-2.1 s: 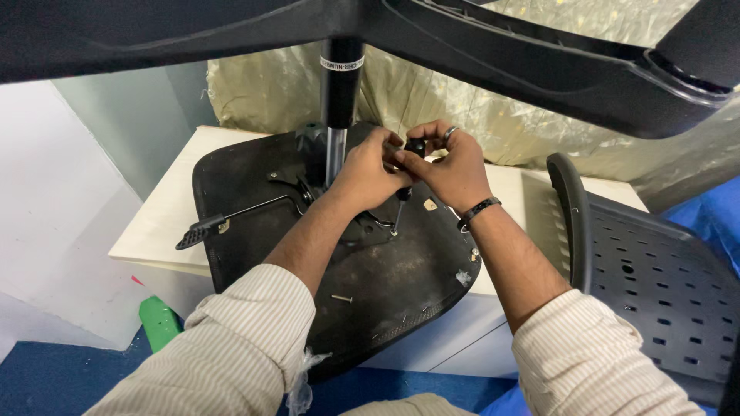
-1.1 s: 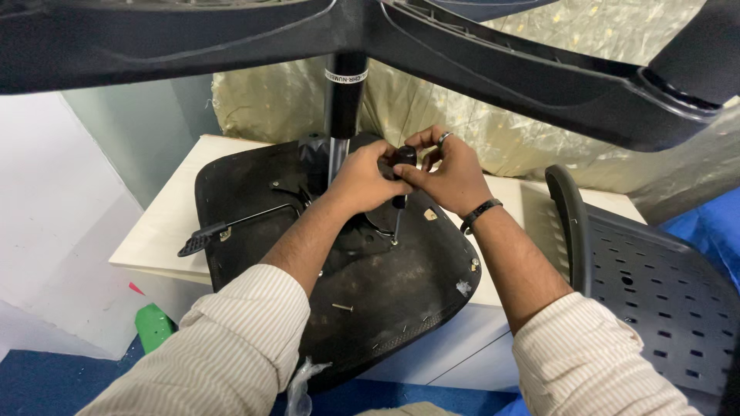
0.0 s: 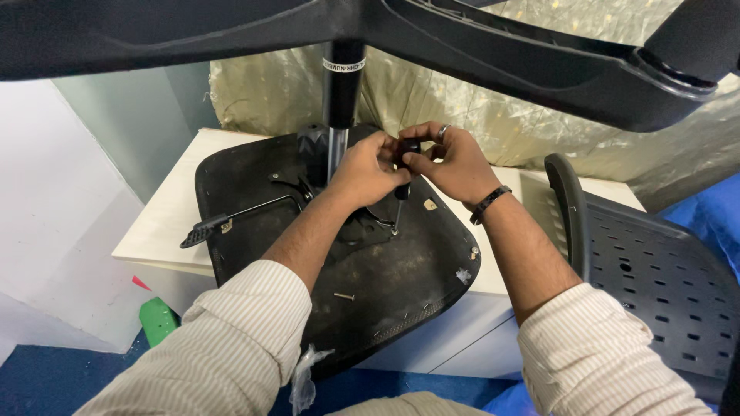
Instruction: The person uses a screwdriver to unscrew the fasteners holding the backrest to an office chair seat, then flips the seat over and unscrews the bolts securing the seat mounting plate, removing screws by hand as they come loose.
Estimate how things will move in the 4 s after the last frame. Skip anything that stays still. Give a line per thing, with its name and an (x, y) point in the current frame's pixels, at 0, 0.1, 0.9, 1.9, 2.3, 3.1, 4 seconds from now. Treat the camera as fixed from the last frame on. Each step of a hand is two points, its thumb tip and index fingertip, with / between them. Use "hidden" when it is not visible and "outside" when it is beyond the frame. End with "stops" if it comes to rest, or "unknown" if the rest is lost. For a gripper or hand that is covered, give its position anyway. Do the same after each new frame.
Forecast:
left hand: (410, 176)/(399, 152) (414, 181)/(395, 154) (413, 178)/(407, 158) (408, 177)/(402, 163) (406, 186)/(398, 160) (402, 178)/(396, 132) (407, 182)/(395, 135)
right hand: (405, 159)/(401, 138) (404, 159)/(410, 141) (417, 165)/(410, 133) (407, 164)/(405, 134) (403, 167)/(404, 140) (398, 163)/(417, 140) (396, 159)/(403, 141)

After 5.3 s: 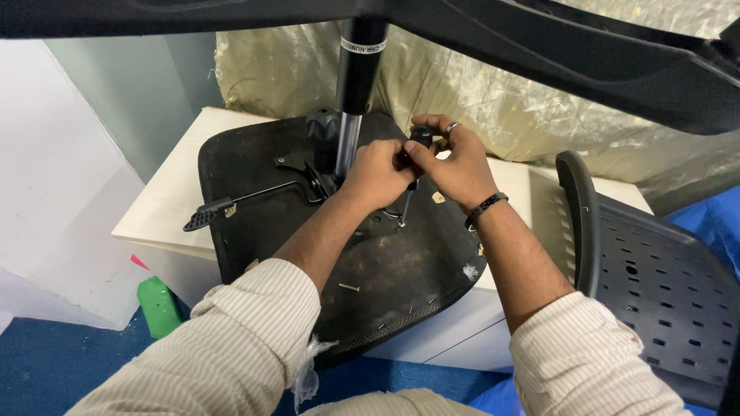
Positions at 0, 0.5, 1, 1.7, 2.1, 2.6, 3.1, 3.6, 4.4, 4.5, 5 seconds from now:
left hand: (423, 167)/(413, 157) (423, 173)/(406, 162) (419, 171)/(412, 150) (417, 173)/(408, 163) (420, 170)/(409, 151) (428, 173)/(413, 150) (428, 171)/(415, 153) (426, 173)/(416, 157) (426, 168)/(417, 152) (417, 166)/(409, 157) (421, 165)/(417, 138)
right hand: (406, 145)/(415, 123) (408, 148)/(419, 129) (415, 147)/(413, 127) (417, 141)/(422, 119) (423, 137)/(422, 115) (412, 147)/(426, 132) (413, 148)/(425, 127) (414, 145)/(428, 129) (418, 145)/(429, 127) (424, 151)/(425, 117) (417, 156)/(412, 131)

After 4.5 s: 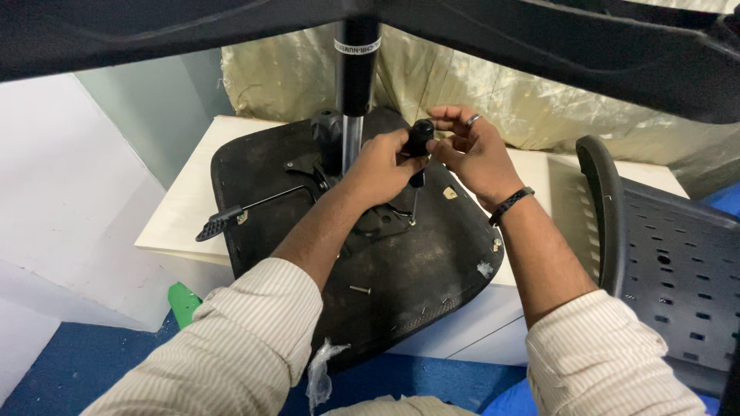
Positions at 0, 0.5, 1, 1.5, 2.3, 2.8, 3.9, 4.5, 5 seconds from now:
black-handled screwdriver: (419, 171) (418, 174) (418, 168) (421, 171) (426, 173) (434, 171) (438, 169) (433, 171) (442, 177)
left hand: (425, 162)/(417, 153) (429, 161)/(424, 134) (433, 175)/(422, 143) (432, 175)/(425, 153) (438, 180)/(426, 170) (446, 185)/(432, 148) (458, 183)/(438, 138) (446, 188)/(435, 160) (418, 206)/(418, 186)
right hand: (431, 147)/(432, 113) (424, 152)/(417, 127) (421, 145)/(438, 119) (419, 149)/(426, 121) (422, 150)/(458, 137) (426, 157)/(457, 143) (431, 149)/(463, 145) (432, 152)/(449, 134) (434, 149)/(468, 173)

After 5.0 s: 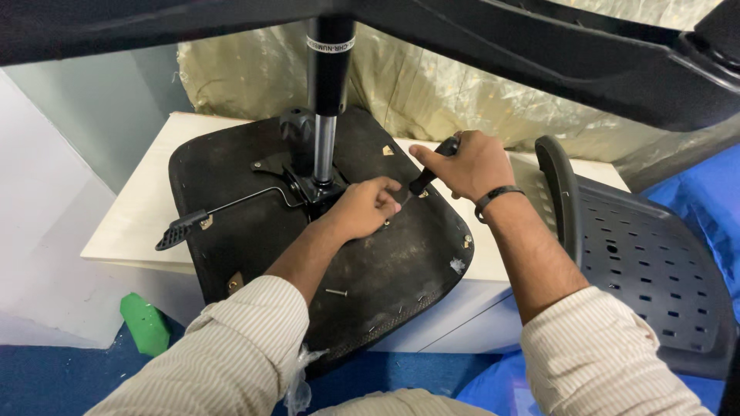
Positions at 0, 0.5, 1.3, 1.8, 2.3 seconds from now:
black-handled screwdriver: (423, 180) (460, 231) (447, 229) (429, 227) (449, 269)
black office chair seat with base: (320, 232) (328, 239) (337, 222) (341, 224) (349, 256)
left hand: (398, 208)/(397, 188) (255, 293)/(204, 266) (261, 268)/(233, 256) (282, 297)/(208, 284) (347, 265)/(295, 200)
right hand: (414, 152)/(447, 175) (481, 250)/(494, 222) (454, 253)/(464, 240) (423, 247)/(427, 226) (470, 243)/(504, 194)

